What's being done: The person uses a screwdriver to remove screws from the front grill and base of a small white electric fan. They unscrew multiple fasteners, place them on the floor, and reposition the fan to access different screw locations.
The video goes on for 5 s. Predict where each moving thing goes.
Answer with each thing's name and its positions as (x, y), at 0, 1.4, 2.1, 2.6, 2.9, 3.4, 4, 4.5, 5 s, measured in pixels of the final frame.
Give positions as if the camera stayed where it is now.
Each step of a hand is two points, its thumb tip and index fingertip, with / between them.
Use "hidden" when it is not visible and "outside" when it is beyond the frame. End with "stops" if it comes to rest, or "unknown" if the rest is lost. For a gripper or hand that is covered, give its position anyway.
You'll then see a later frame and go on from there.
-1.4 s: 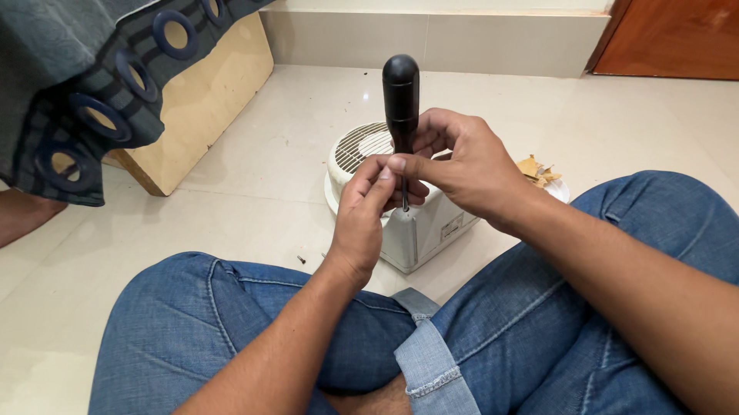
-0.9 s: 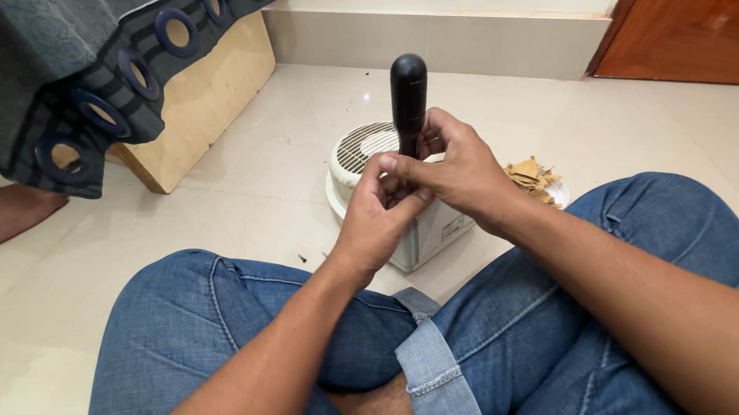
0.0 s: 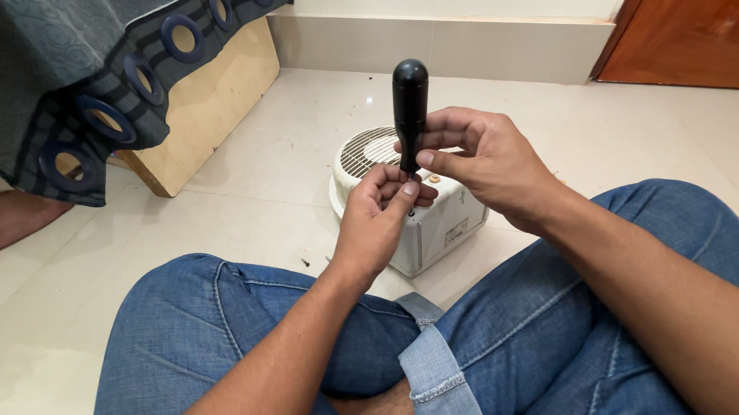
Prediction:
left hand: (414, 182)/(417, 182) (408, 176)/(401, 152) (416, 173)/(403, 154) (408, 172)/(414, 150) (421, 179)/(400, 157) (411, 172)/(399, 154) (398, 167)/(412, 164) (413, 174)/(399, 151) (402, 170)/(410, 153)
right hand: (420, 157)/(406, 133) (412, 152)/(400, 117) (391, 164)/(401, 129) (414, 158)/(393, 146) (402, 163)/(401, 154) (389, 161)/(407, 151) (399, 165)/(400, 154) (395, 166)/(420, 156) (409, 162)/(403, 154)

